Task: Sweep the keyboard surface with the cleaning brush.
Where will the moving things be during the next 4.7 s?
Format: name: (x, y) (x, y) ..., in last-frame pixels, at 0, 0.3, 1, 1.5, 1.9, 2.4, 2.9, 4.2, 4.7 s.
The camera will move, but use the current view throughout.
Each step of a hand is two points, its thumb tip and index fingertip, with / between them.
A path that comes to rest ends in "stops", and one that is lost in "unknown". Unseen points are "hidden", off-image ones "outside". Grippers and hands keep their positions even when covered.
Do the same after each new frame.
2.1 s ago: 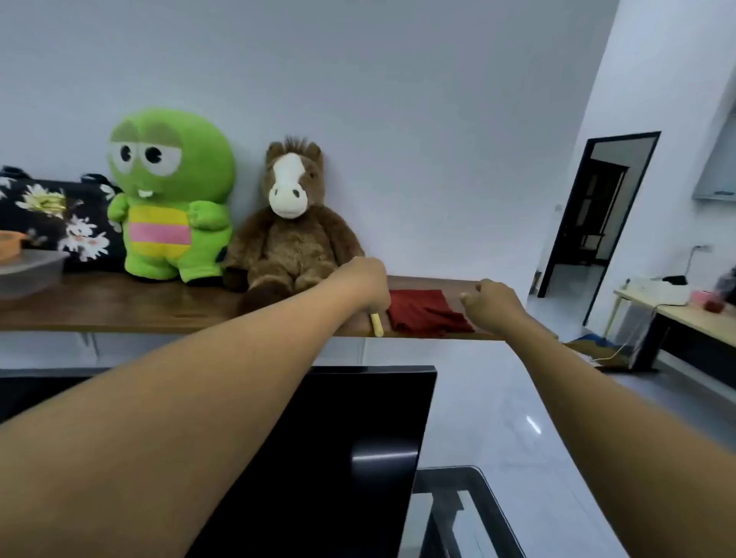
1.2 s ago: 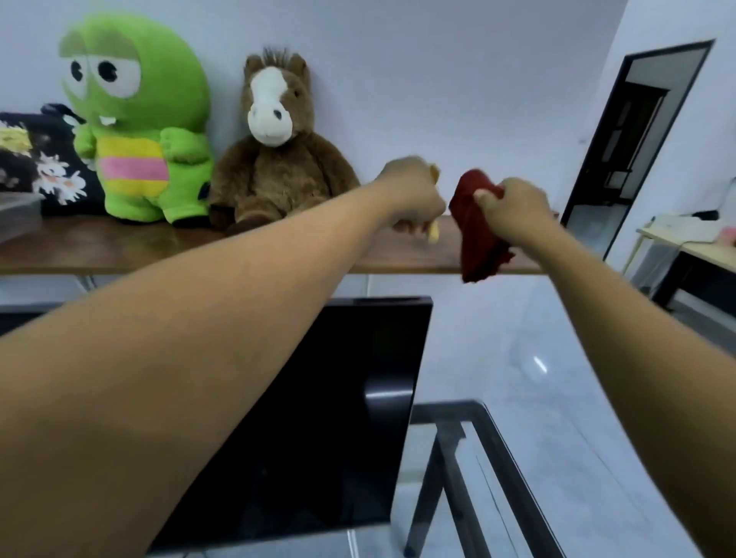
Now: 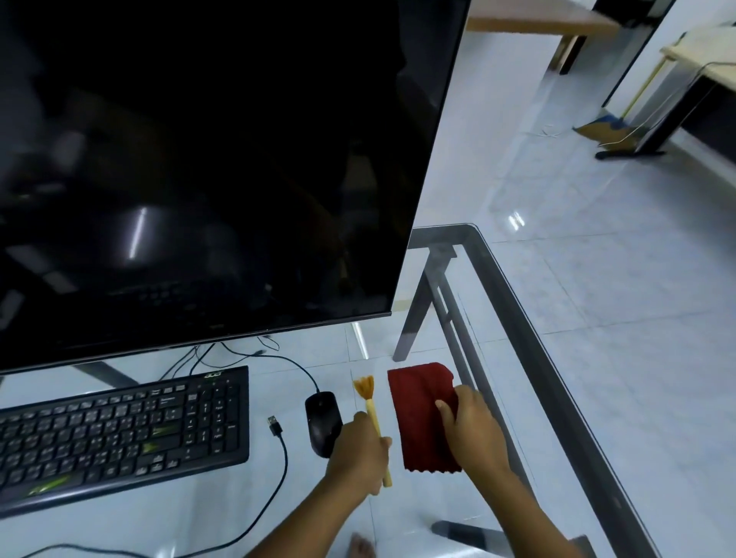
yellow-handled cleaning brush: (375, 423) (376, 431) (131, 389) outside outside outside outside (4, 454) outside
dark red cloth: (423, 416) (441, 412) stops
left hand: (385, 432)/(372, 435) (373, 396)/(359, 389) outside outside outside outside outside outside outside
right hand: (440, 400)/(452, 394) (380, 410)/(394, 405) (133, 399)/(137, 382) outside outside outside outside outside outside

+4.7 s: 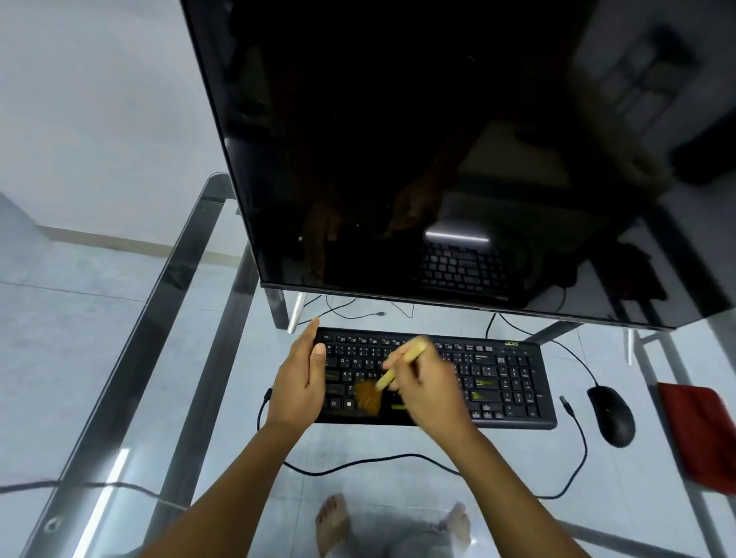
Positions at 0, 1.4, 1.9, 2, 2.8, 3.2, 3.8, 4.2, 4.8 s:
yellow-handled cleaning brush: (390, 375) (407, 351) (429, 362) (468, 345) (468, 373) (506, 382) (526, 341) (569, 361) (563, 391)
left hand: (321, 344)/(317, 320) (328, 346)/(322, 322) (327, 346)/(320, 322) (329, 346)/(321, 321) (389, 355)/(384, 325) (430, 360)/(417, 324) (452, 382)/(432, 327) (474, 377)/(459, 332) (479, 374)/(456, 334)
right hand: (396, 356)/(391, 362) (416, 343)/(411, 350) (433, 357)/(430, 361) (465, 344)/(461, 346) (471, 370)/(468, 372) (508, 379)/(505, 381) (528, 337)/(524, 340) (571, 359)/(568, 363) (568, 385)/(565, 392)

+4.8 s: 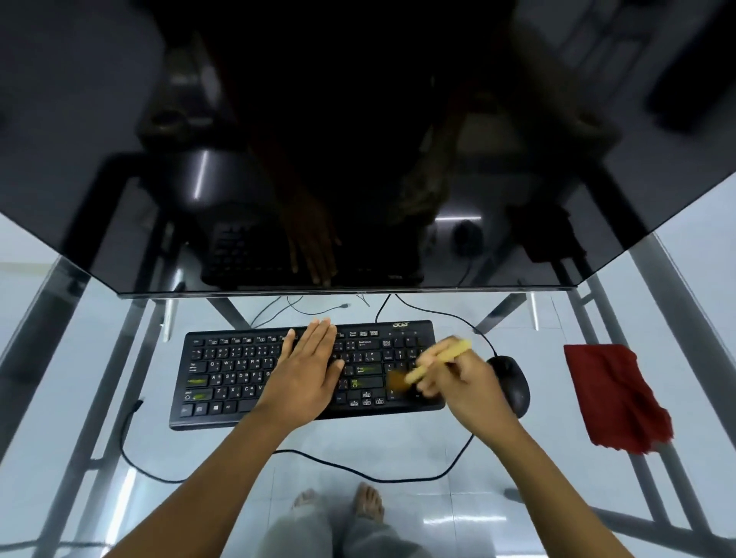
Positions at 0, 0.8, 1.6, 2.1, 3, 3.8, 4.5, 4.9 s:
yellow-handled cleaning brush: (427, 367) (421, 374) (419, 376) (425, 377) (352, 337) (292, 358) (224, 403) (263, 328)
left hand: (341, 360)/(333, 321) (351, 349)/(337, 315) (345, 353)/(337, 316) (357, 364)/(336, 315) (299, 390)/(258, 324) (224, 422)/(179, 349) (223, 421)/(170, 349) (222, 420)/(163, 348)
right hand: (433, 360)/(427, 368) (421, 356)/(421, 367) (429, 365)/(423, 372) (434, 366)/(431, 373) (355, 334)/(348, 339) (283, 361)/(284, 367) (233, 390)/(221, 398) (262, 324)/(256, 327)

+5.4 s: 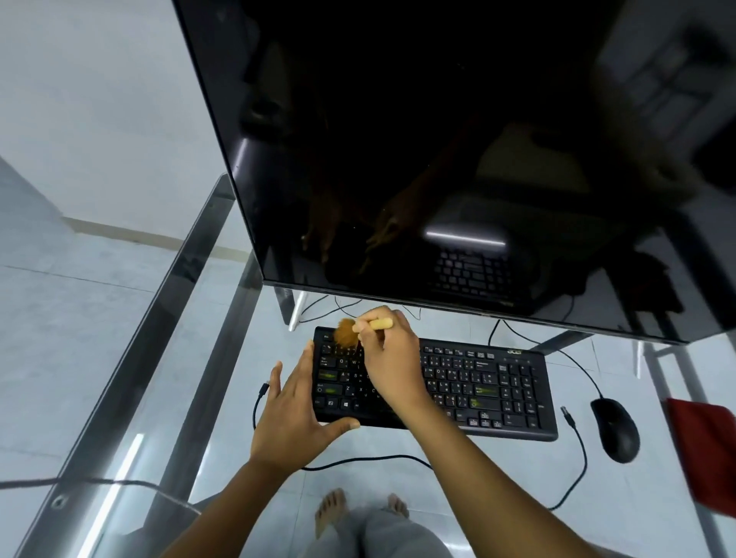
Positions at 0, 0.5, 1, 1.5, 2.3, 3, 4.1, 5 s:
yellow-handled cleaning brush: (362, 328) (387, 334) (412, 343) (418, 373) (383, 333) (460, 344) (496, 391) (559, 364)
left hand: (363, 418)/(314, 341) (363, 418)/(315, 342) (364, 418)/(318, 341) (363, 418)/(316, 343) (363, 418)/(315, 342) (352, 409)/(319, 345) (407, 383)/(384, 339) (515, 432)/(472, 344)
right hand: (362, 321)/(357, 328) (386, 334)/(381, 337) (412, 339)/(406, 344) (417, 368)/(413, 372) (388, 326)/(383, 329) (461, 341)/(458, 343) (500, 386)/(496, 386) (562, 364)/(557, 365)

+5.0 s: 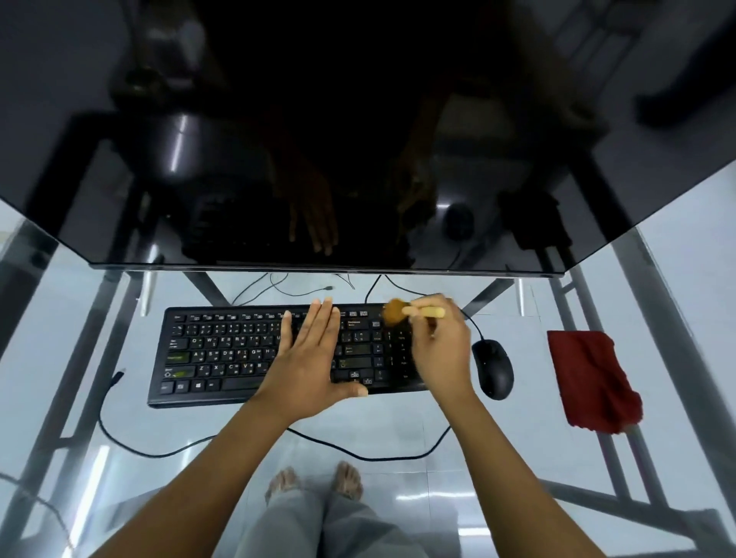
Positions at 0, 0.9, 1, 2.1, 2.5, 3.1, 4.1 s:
yellow-handled cleaning brush: (412, 312) (426, 352) (438, 344) (428, 319) (388, 319) (368, 318) (304, 316)
left hand: (372, 386)/(334, 303) (363, 392)/(329, 307) (362, 392)/(329, 306) (361, 385)/(329, 305) (359, 386)/(329, 302) (339, 383)/(306, 302) (255, 385)/(213, 300)
right hand: (416, 311)/(408, 313) (435, 343)/(429, 347) (446, 341)/(440, 342) (434, 314)/(425, 318) (397, 308)/(392, 315) (370, 310)/(366, 318) (309, 310)/(300, 317)

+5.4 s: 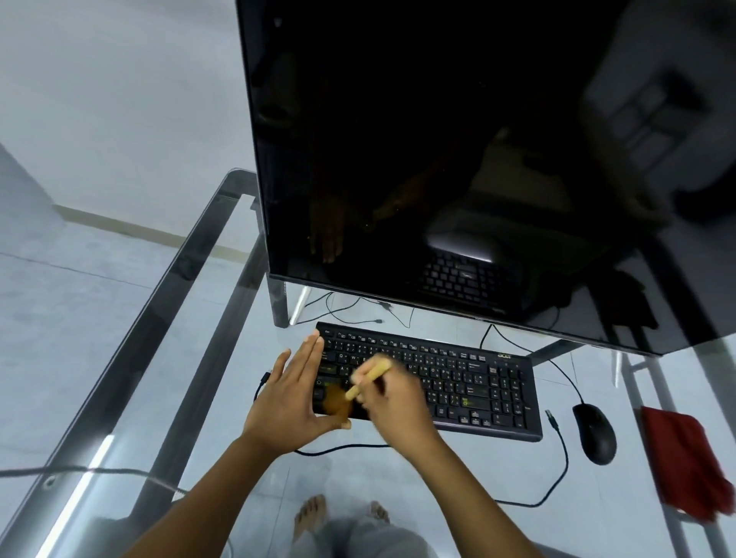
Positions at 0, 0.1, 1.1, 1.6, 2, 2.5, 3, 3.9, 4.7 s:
yellow-handled cleaning brush: (357, 387) (416, 357) (386, 320) (408, 330) (387, 369) (392, 380) (425, 365) (397, 353) (439, 376)
left hand: (355, 418)/(320, 337) (356, 417)/(320, 335) (352, 404)/(314, 330) (353, 406)/(316, 329) (357, 409)/(320, 329) (357, 413)/(318, 332) (356, 410)/(318, 332) (353, 405)/(318, 331) (418, 425)/(394, 350)
right hand: (360, 373)/(357, 381) (416, 347)/(412, 353) (387, 312)/(383, 315) (408, 325)/(404, 326) (393, 362)/(388, 367) (394, 368)/(391, 373) (427, 354)/(426, 360) (406, 343)/(401, 346) (447, 371)/(442, 369)

